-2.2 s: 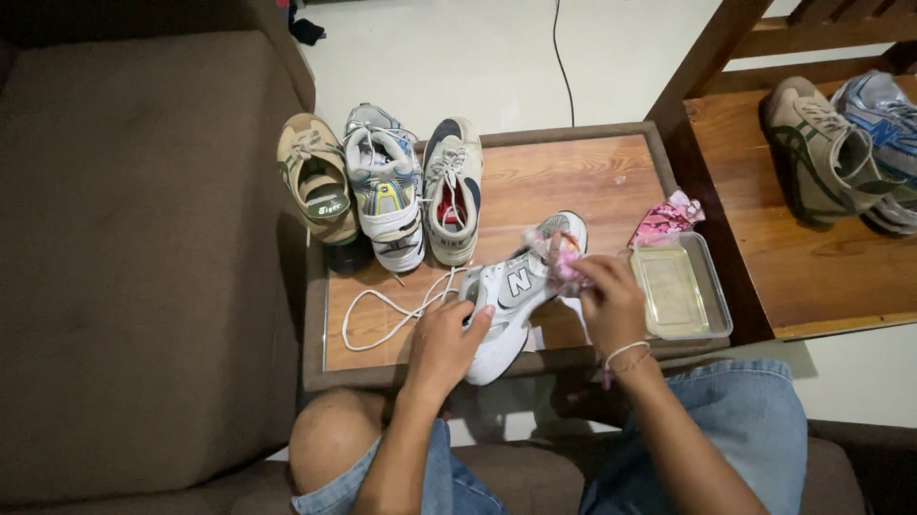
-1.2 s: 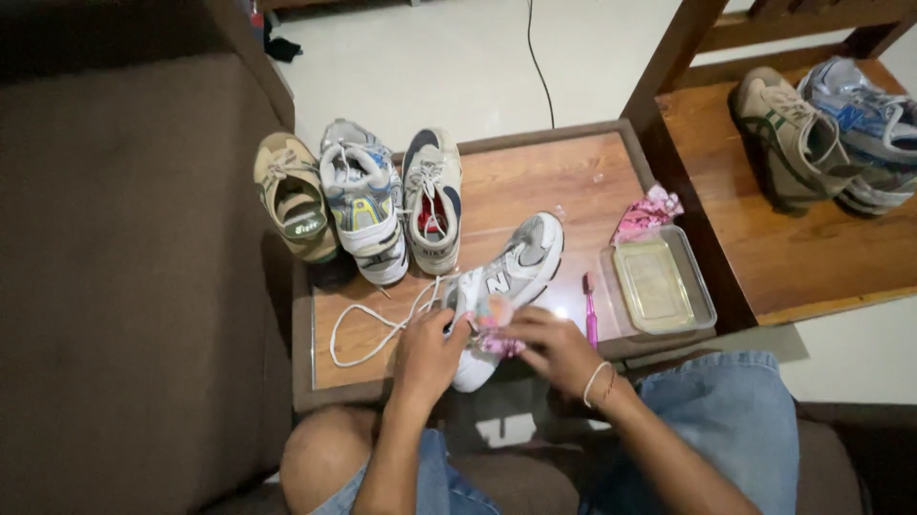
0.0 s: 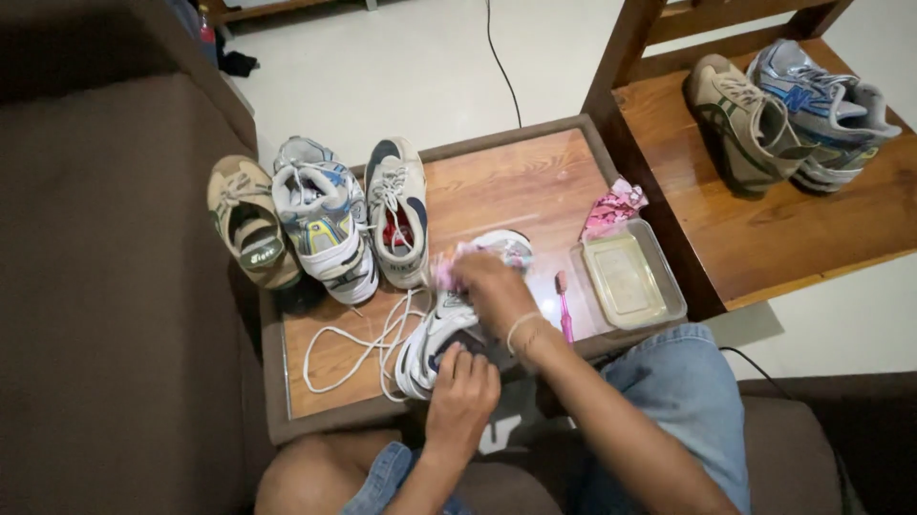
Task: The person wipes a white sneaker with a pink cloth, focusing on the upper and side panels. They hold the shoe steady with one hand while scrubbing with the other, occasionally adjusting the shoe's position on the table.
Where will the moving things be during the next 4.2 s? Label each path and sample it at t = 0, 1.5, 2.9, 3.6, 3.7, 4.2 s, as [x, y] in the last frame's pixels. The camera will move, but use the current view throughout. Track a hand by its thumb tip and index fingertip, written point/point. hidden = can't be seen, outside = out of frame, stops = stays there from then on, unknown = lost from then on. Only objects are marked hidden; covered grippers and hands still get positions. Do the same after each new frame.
white and grey New Balance sneaker: [451, 318] [462, 321] [470, 313] [471, 305] [476, 297] [480, 300]
pink patterned cloth: [450, 269] [455, 280] [467, 252] [439, 294] [442, 303] [434, 316]
left hand: [482, 364]/[485, 381] [496, 383]/[487, 371] [500, 373]/[496, 377] [500, 381]/[499, 362] [504, 391]/[506, 355] [504, 380]/[513, 346]
right hand: [475, 291]/[462, 294] [473, 308]/[464, 316] [514, 265]/[486, 256] [471, 314]/[441, 314] [466, 337]/[443, 344] [463, 349]/[434, 360]

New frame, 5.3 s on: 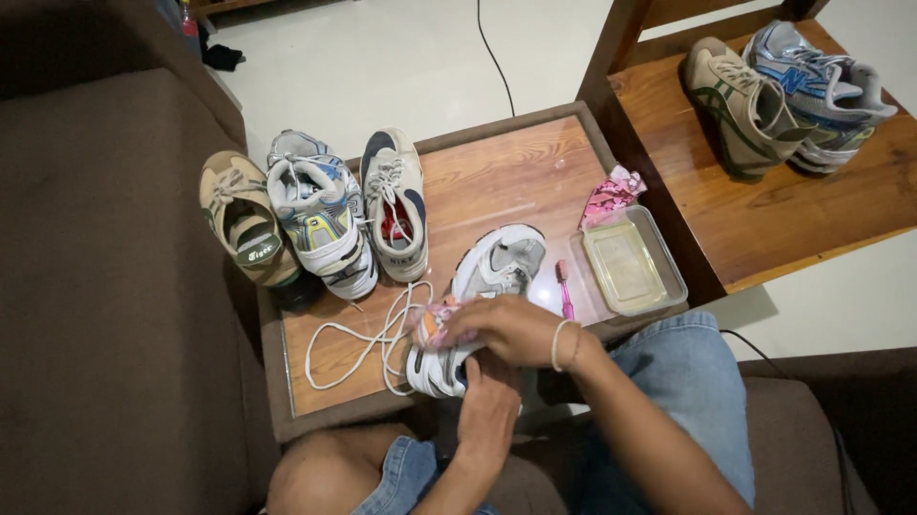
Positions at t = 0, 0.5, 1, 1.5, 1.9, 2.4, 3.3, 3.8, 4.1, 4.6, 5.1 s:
white and grey New Balance sneaker: [476, 293] [463, 312] [472, 307] [463, 296] [459, 292] [464, 292] [465, 295] [461, 292] [463, 291] [467, 293] [468, 298]
pink patterned cloth: [437, 323] [460, 255] [527, 223] [514, 238] [500, 247] [506, 251] [498, 255] [489, 276] [512, 292] [505, 263] [499, 262]
left hand: [503, 386]/[499, 358] [499, 371]/[496, 374] [496, 369]/[496, 377] [504, 350]/[481, 348] [476, 323]/[461, 338] [450, 314]/[437, 331] [454, 315]/[435, 280] [447, 309]/[430, 291] [445, 311]/[426, 302] [461, 317]/[445, 322] [467, 321]/[453, 328]
right hand: [470, 339]/[442, 344] [476, 299]/[447, 296] [531, 244]/[514, 234] [529, 270]/[503, 259] [512, 284]/[487, 271] [525, 282]/[504, 258] [493, 292]/[477, 274] [483, 328]/[464, 303] [522, 304]/[509, 277] [507, 267]/[504, 242] [508, 276]/[504, 244]

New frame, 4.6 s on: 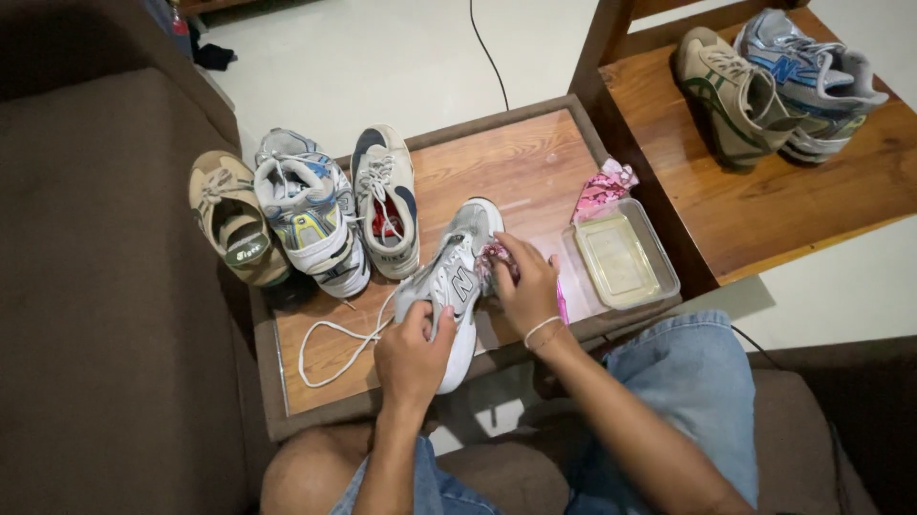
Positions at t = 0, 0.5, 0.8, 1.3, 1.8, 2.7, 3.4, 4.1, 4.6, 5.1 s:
pink patterned cloth: [494, 259] [488, 258] [499, 245] [504, 245] [506, 249] [499, 284] [472, 310] [487, 275] [511, 260] [471, 313]
left hand: [449, 313]/[434, 318] [455, 317]/[441, 323] [446, 313]/[436, 324] [441, 309]/[431, 332] [438, 310]/[429, 330] [426, 307]/[426, 330] [428, 312]/[427, 331] [433, 311]/[432, 336] [443, 315]/[440, 302] [450, 319]/[435, 294]
right hand: [496, 263]/[493, 238] [498, 271]/[493, 240] [499, 269]/[508, 232] [521, 256]/[516, 237] [530, 256]/[515, 238] [511, 289]/[501, 271] [487, 327]/[469, 307] [504, 286]/[489, 267] [522, 278]/[517, 247] [492, 322]/[470, 306]

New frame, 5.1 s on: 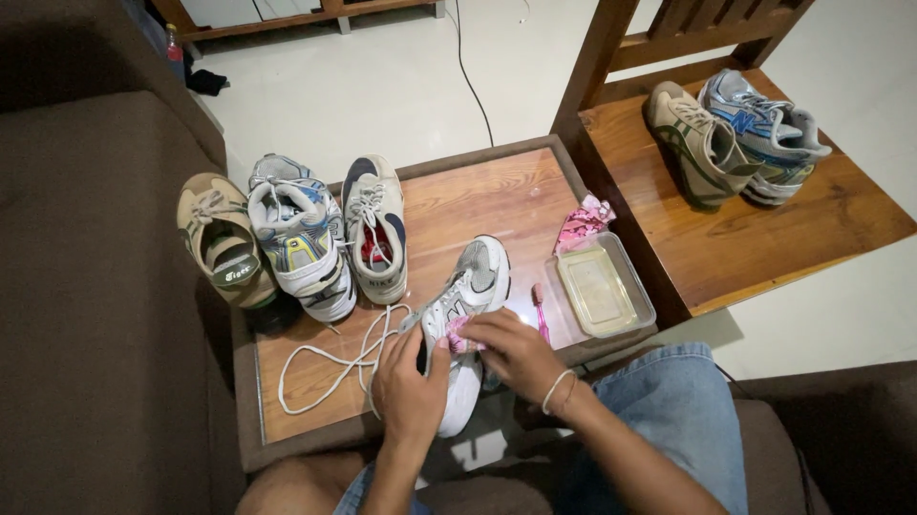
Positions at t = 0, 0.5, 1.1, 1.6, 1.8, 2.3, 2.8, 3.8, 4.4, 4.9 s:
pink patterned cloth: [460, 338] [487, 311] [499, 265] [487, 289] [466, 333] [472, 325] [462, 349] [466, 374] [537, 248] [492, 305]
left hand: [439, 344]/[425, 319] [433, 337]/[425, 319] [452, 346]/[442, 334] [452, 346]/[443, 331] [444, 342]/[431, 323] [417, 333]/[418, 324] [422, 330]/[425, 325] [420, 330]/[424, 328] [423, 334]/[427, 330] [421, 334]/[430, 337]
right hand: [480, 347]/[459, 330] [506, 315]/[490, 299] [518, 285]/[500, 253] [500, 307]/[483, 282] [482, 342]/[464, 324] [491, 334]/[474, 316] [473, 364]/[462, 352] [463, 382]/[460, 367] [550, 253]/[550, 240] [485, 334]/[471, 326]

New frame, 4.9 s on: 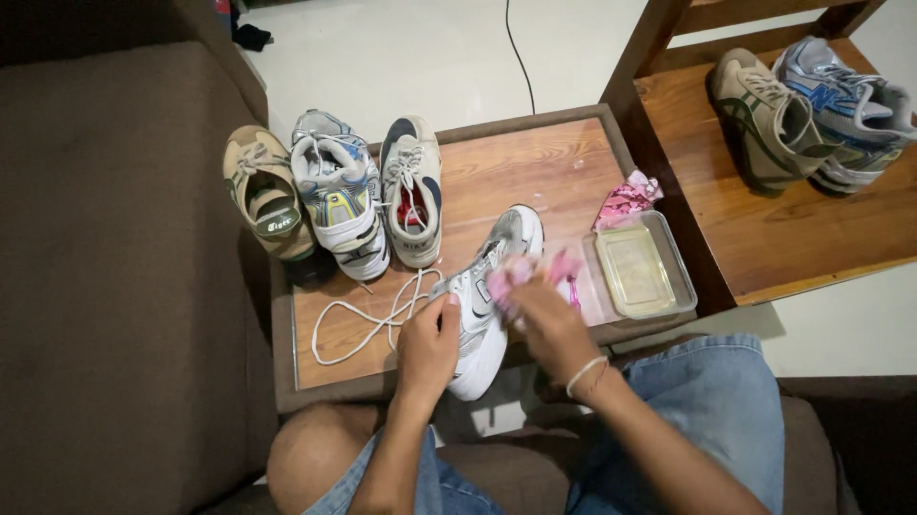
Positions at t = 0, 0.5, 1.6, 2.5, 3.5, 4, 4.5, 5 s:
pink patterned cloth: [524, 279] [525, 248] [496, 295] [500, 291] [531, 249] [482, 324] [526, 268] [497, 302]
right hand: [515, 307]/[501, 298] [540, 267]/[523, 235] [509, 302]/[498, 290] [527, 298]/[515, 286] [543, 268]/[526, 255] [503, 343]/[486, 336] [537, 298]/[517, 290] [518, 319]/[497, 304]

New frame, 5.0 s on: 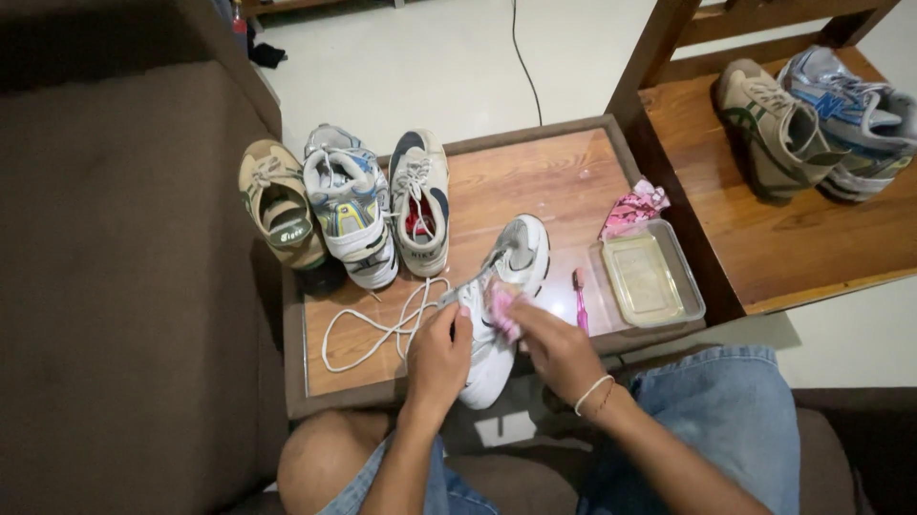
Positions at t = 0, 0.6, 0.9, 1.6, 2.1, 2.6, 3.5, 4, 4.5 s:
pink patterned cloth: [503, 309] [534, 289] [548, 273] [553, 279] [537, 282] [509, 295] [496, 335] [546, 258] [530, 250]
right hand: [525, 327]/[503, 311] [559, 292]/[538, 272] [555, 299]/[539, 278] [572, 270]/[560, 254] [556, 286]/[544, 270] [521, 307]/[511, 293] [511, 348]/[492, 339] [565, 262]/[551, 240] [534, 262]/[530, 241]

